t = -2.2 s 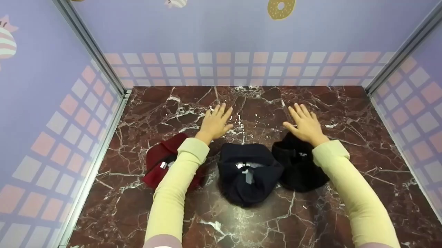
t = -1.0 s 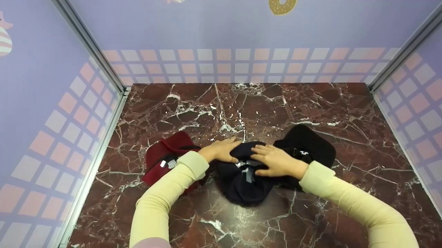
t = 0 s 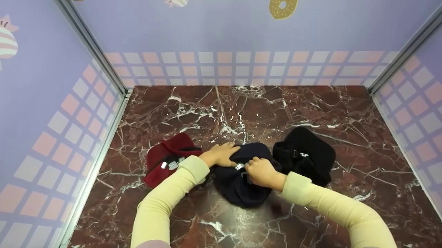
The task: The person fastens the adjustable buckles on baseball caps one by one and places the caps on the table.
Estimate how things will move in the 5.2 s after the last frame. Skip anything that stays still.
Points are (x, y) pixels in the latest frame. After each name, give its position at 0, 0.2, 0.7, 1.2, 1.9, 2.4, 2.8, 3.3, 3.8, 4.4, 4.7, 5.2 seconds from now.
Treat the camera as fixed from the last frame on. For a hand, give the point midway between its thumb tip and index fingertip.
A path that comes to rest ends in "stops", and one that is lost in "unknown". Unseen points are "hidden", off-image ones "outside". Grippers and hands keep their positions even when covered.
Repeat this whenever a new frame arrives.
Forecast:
navy baseball cap with white R: (245, 174) (245, 174) (246, 174) (247, 175) (247, 173) (248, 164) (249, 160) (248, 159) (249, 161) stops
right hand: (248, 168) (247, 166) (251, 164) (248, 163) (253, 157) (263, 144) (268, 141) (262, 142) (261, 142) (247, 146) (243, 150) (250, 145)

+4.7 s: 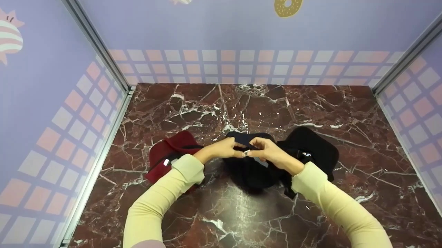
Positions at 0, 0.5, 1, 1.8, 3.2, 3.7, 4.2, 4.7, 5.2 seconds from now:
left hand: (245, 151) (243, 150) (239, 155) (240, 157) stops
right hand: (246, 148) (252, 144) (258, 140) (256, 154) (254, 157) (251, 156) (250, 157) (249, 157) (255, 153)

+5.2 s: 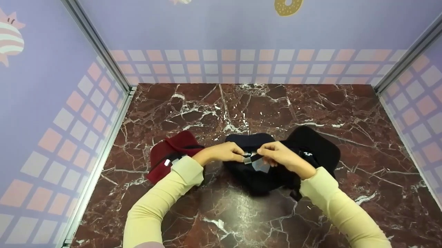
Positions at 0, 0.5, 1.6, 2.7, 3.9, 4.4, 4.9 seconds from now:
left hand: (240, 158) (242, 158) (241, 158) (240, 156) (248, 154) (250, 162) (251, 161)
right hand: (256, 153) (255, 155) (260, 157) (263, 157) (256, 157) (253, 158) (257, 167)

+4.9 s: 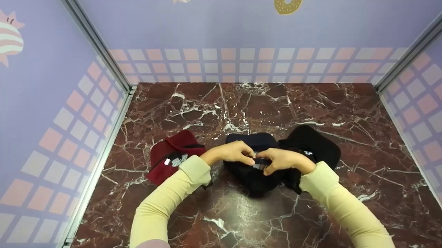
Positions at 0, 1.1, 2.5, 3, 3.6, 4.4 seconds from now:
navy baseball cap with white R: (254, 165) (253, 166) (254, 168) (251, 168) (248, 171) (253, 152)
left hand: (251, 160) (250, 163) (227, 146) (224, 153) (226, 154) (225, 139)
right hand: (257, 166) (257, 160) (281, 147) (272, 153) (272, 158) (280, 138)

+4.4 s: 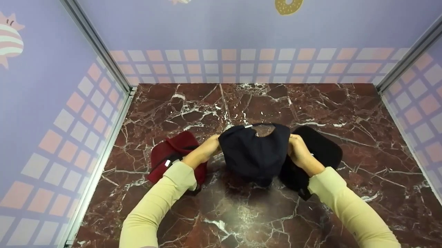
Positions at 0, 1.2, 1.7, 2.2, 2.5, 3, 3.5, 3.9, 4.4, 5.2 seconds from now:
navy baseball cap with white R: (254, 154) (248, 153) (246, 151) (246, 152) (246, 152) (246, 160) (246, 164) (246, 168) stops
left hand: (226, 140) (221, 138) (219, 135) (232, 124) (237, 127) (237, 133) (239, 136) (238, 140) (238, 141) (240, 136)
right hand: (281, 140) (272, 136) (270, 129) (251, 117) (245, 124) (246, 132) (248, 137) (250, 140) (249, 137) (249, 152)

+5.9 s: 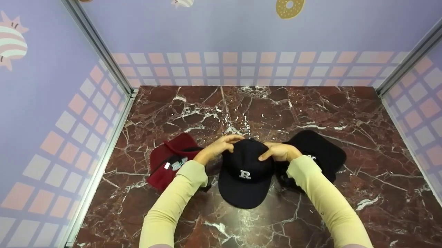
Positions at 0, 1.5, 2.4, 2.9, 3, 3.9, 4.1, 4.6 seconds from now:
navy baseball cap with white R: (246, 173) (247, 170) (247, 163) (247, 163) (247, 163) (245, 158) (243, 154) (239, 143)
left hand: (236, 142) (227, 153) (222, 143) (220, 130) (221, 132) (225, 147) (224, 144) (221, 137)
right hand: (252, 155) (266, 154) (266, 141) (268, 134) (267, 137) (261, 146) (259, 144) (255, 134)

